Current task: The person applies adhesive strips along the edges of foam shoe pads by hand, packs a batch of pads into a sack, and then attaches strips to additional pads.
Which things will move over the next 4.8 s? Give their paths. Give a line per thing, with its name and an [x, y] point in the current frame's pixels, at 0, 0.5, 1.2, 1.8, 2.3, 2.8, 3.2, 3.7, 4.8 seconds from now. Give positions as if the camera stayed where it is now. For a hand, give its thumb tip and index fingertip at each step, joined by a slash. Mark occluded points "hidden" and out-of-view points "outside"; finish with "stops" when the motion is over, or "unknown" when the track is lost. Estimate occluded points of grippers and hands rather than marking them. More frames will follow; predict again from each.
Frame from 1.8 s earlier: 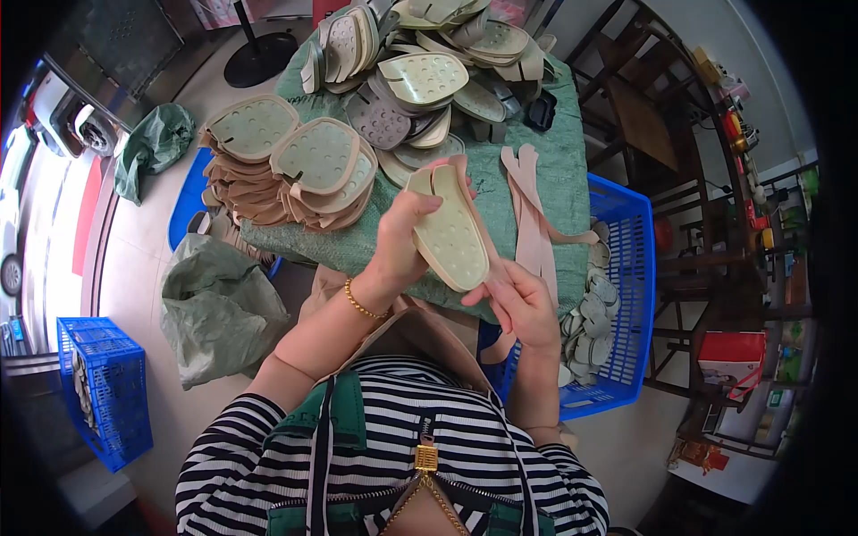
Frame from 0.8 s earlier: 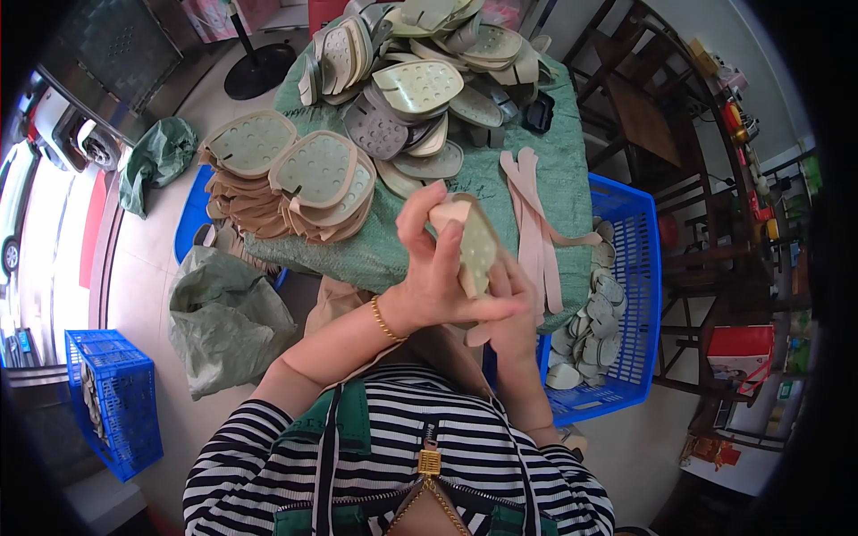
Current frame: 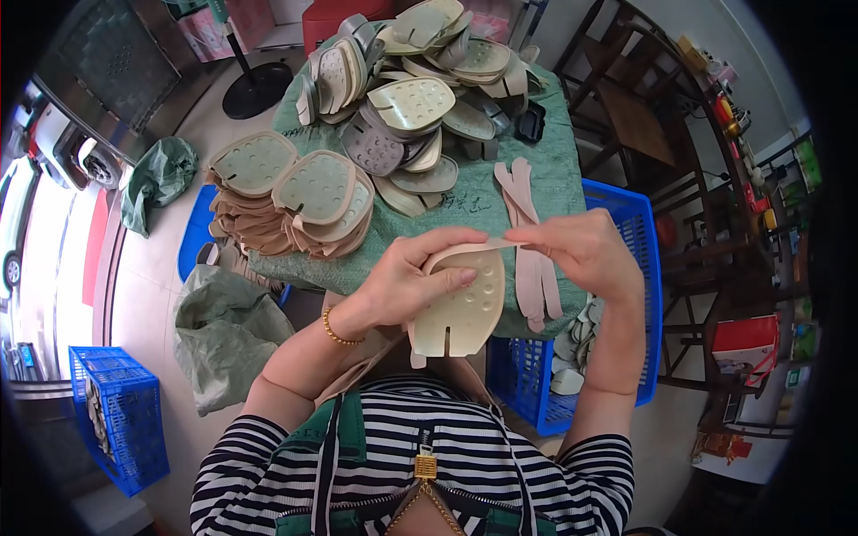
pale green foam shoe pad: [459, 303] [453, 287] [434, 260] [451, 256] [440, 249] [447, 251] [450, 262] [447, 262] [445, 270]
beige adhesive strip: [469, 247] [458, 230] [461, 218] [455, 196] [451, 215] [438, 196] [441, 200] [446, 202] [455, 214]
left hand: [471, 277]/[481, 239] [466, 258]/[462, 210] [415, 226]/[467, 216] [432, 226]/[480, 215] [415, 216]/[452, 212] [439, 243]/[449, 205] [435, 244]/[474, 223] [449, 263]/[463, 220] [424, 208]/[468, 224]
right hand: [540, 246]/[519, 229] [478, 288]/[499, 245] [504, 252]/[491, 252] [497, 261]/[483, 253] [502, 286]/[489, 283] [483, 297]/[469, 276] [494, 248]/[477, 255] [474, 288]/[464, 263] [470, 258]/[474, 222]

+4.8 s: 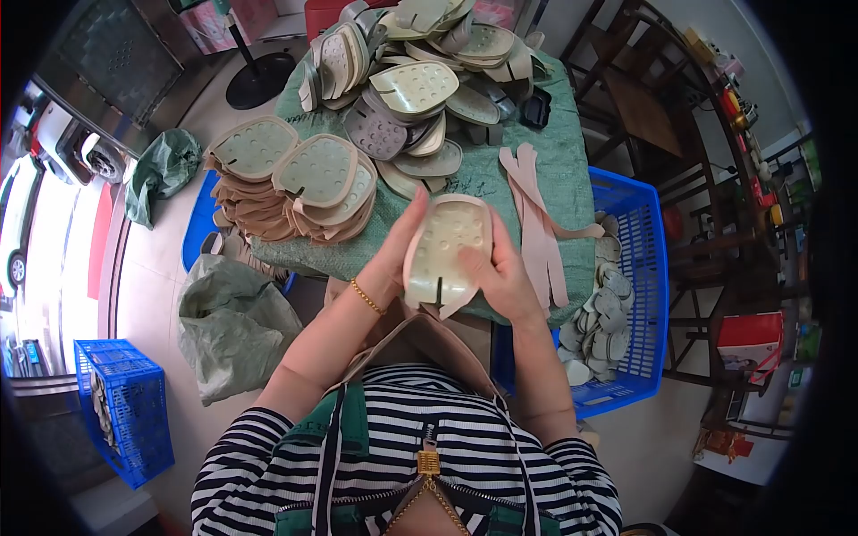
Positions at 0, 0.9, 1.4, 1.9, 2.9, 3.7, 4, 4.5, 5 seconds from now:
pale green foam shoe pad: [448, 253] [468, 266] [459, 281] [461, 281] [475, 245] [497, 235] [495, 237] [506, 225] [495, 225]
beige adhesive strip: [459, 197] [488, 211] [484, 231] [476, 226] [489, 194] [503, 187] [501, 188] [519, 181] [492, 195]
left hand: [427, 191]/[472, 207] [471, 213]/[478, 222] [471, 236]/[477, 220] [481, 263]/[479, 217] [442, 192]/[457, 185] [455, 229]/[458, 261] [461, 219]/[459, 263] [465, 248]/[452, 253] [473, 262]/[451, 219]
right hand: [474, 241]/[478, 205] [488, 256]/[500, 216] [505, 230]/[493, 231] [484, 231]/[491, 243] [487, 242]/[482, 236] [502, 243]/[513, 222] [496, 245]/[508, 229] [513, 226]/[526, 214] [494, 240]/[522, 209]

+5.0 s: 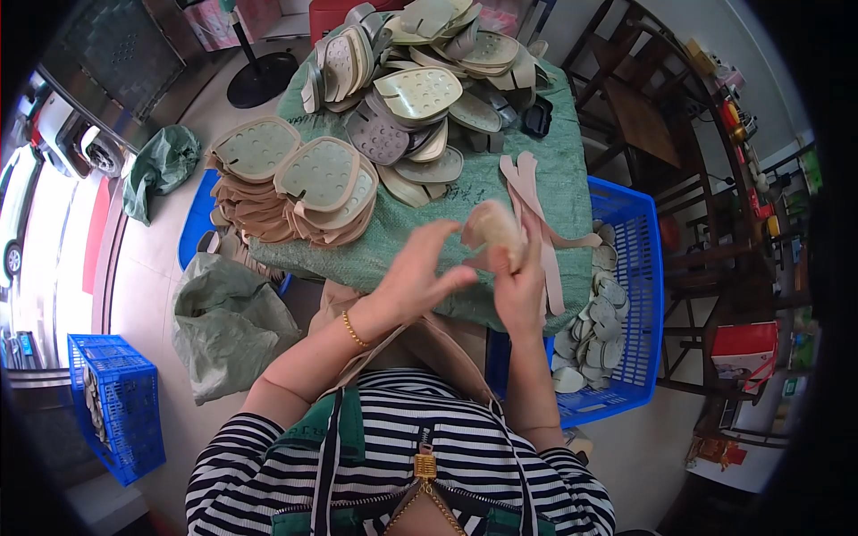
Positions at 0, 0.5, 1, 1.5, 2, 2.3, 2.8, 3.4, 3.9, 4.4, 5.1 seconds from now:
pale green foam shoe pad: [495, 233] [462, 261] [464, 272] [463, 271] [453, 241] [463, 234] [466, 223] [460, 235] [462, 242] [474, 232] [344, 183]
beige adhesive strip: [493, 204] [457, 215] [471, 232] [465, 229] [449, 191] [457, 188] [442, 190] [461, 183] [482, 207] [479, 188] hidden
stack of beige-edged shoe pads: [327, 189] [327, 189] [327, 189] [327, 189] [327, 189] [327, 189] [327, 189] [327, 189] [327, 189] [327, 189] [325, 211]
left hand: [472, 269]/[452, 226] [456, 246]/[468, 243] [460, 228]/[476, 239] [480, 273]/[477, 246] [452, 204]/[458, 206] [441, 187]/[467, 202] [476, 258]/[472, 255] [436, 195]/[458, 205] [453, 207]/[476, 223] [457, 296]/[481, 227] [327, 225]/[303, 179]
right hand: [494, 248]/[523, 218] [527, 230]/[521, 223] [488, 228]/[486, 240] [512, 235]/[478, 237] [493, 247]/[476, 259] [504, 228]/[490, 246] [503, 233]/[484, 239] [493, 257]/[476, 254] [447, 281]/[462, 238] [487, 223]/[473, 218] [339, 162]/[341, 151]

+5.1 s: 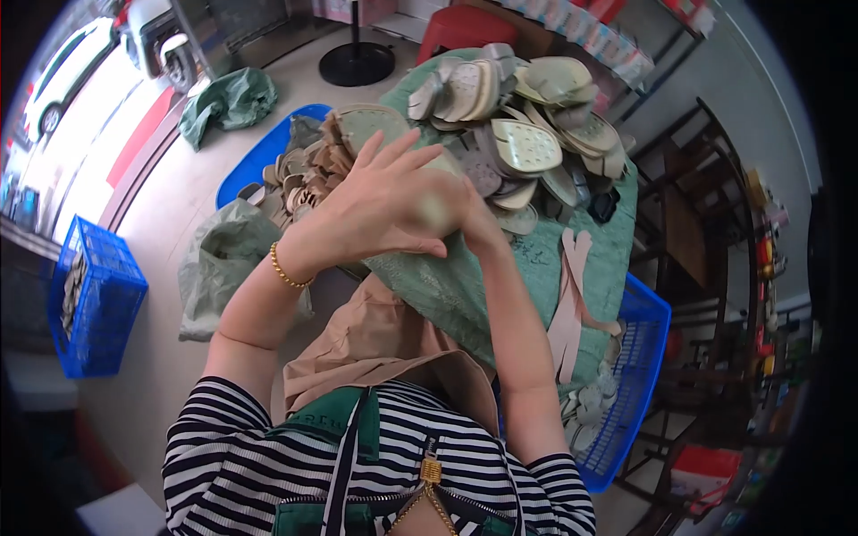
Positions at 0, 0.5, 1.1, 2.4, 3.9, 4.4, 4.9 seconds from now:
pale green foam shoe pad: [437, 198] [439, 222] hidden hidden hidden hidden hidden
stack of beige-edged shoe pads: [410, 217] [401, 230] [429, 249] [483, 283] hidden hidden hidden
pale green woven sack: [231, 265] [231, 265] [231, 265] [213, 285] [188, 264] stops
left hand: [437, 234]/[431, 184] [329, 276]/[330, 254] [382, 329]/[376, 255] [267, 278]/[260, 258] [117, 250]/[127, 247] [131, 257]/[141, 254] [199, 178]/[212, 173]
right hand: [445, 179]/[441, 168] [434, 224]/[432, 182] [450, 226]/[429, 210] [463, 253]/[449, 234] [187, 244]/[189, 239] [175, 280]/[170, 277] [265, 161]/[267, 172]

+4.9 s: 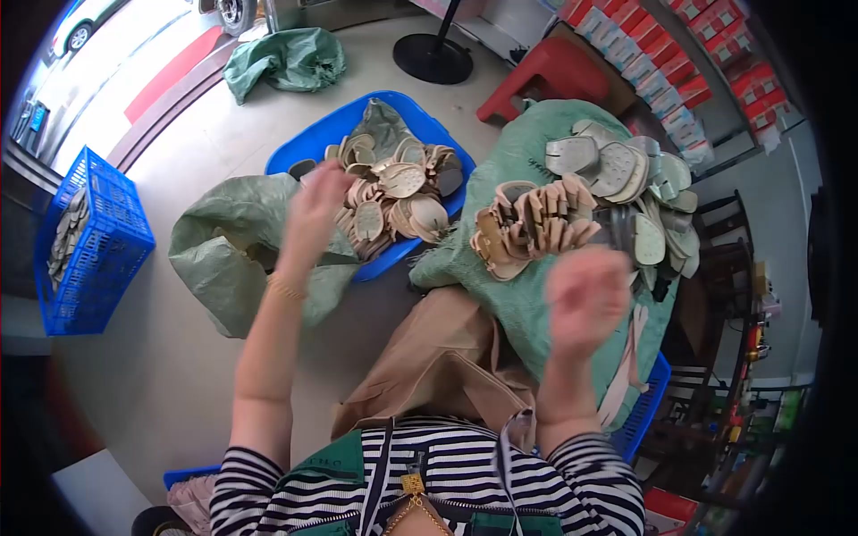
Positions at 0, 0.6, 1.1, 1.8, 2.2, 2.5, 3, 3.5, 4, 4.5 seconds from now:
stack of beige-edged shoe pads: [536, 222] [519, 243] [503, 243] [248, 289] [251, 273] [280, 287] hidden hidden hidden hidden
pale green woven sack: [248, 252] [248, 252] [248, 252] [248, 252] [234, 251] [238, 272] [255, 286] [227, 317] [174, 306] [179, 301]
left hand: [335, 174]/[346, 168] [469, 204]/[499, 214] [392, 206]/[425, 207] [214, 296]/[233, 286] [285, 323]/[266, 311] [297, 345]/[289, 347] [239, 347]/[241, 357] [145, 365]/[151, 351] [128, 336]/[132, 321] [80, 342]/[90, 318]
right hand: [598, 271]/[579, 273] [570, 229]/[537, 220] [538, 206]/[510, 197] [253, 252]/[259, 277] [248, 254]/[244, 237] [254, 247]/[243, 211] [296, 229]/[303, 233] [282, 191]/[281, 203] [158, 151]/[176, 158] [252, 88]/[254, 114]

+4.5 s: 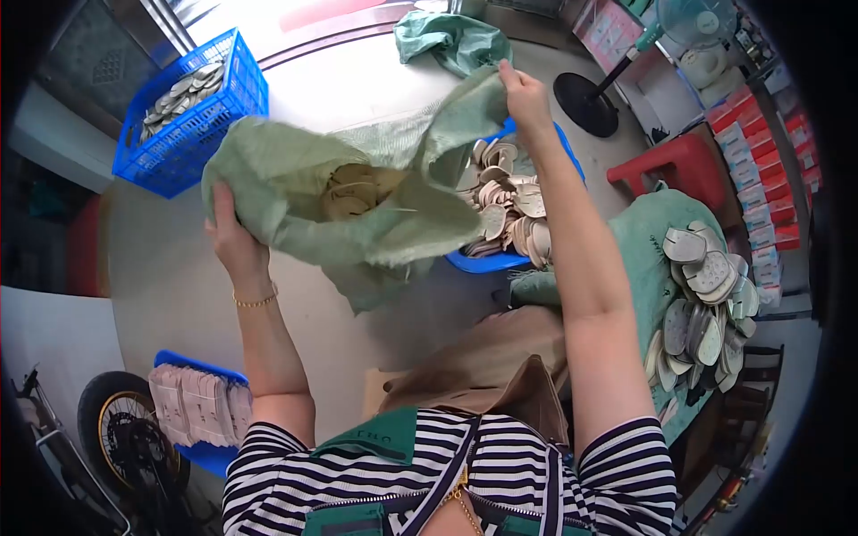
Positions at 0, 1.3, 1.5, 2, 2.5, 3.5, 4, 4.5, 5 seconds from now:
pale green woven sack: [355, 201] [405, 207] [419, 199] [416, 204] [382, 220] [406, 208] [407, 218] [397, 228] [401, 198]
left hand: [214, 179]/[238, 163] [399, 181]/[390, 155] [448, 103]/[433, 123] [427, 152]/[416, 141] [403, 143]/[393, 140] [372, 237]/[349, 203] [332, 156]/[345, 169] [415, 201]/[420, 183] [429, 211]/[417, 195]
right hand: [502, 64]/[490, 85] [543, 326]/[562, 290] [469, 237]/[461, 214] [457, 207]/[464, 167] [448, 188]/[431, 190] [492, 133]/[485, 138] [451, 278]/[453, 263] [465, 274]/[462, 261] [537, 323]/[535, 312]

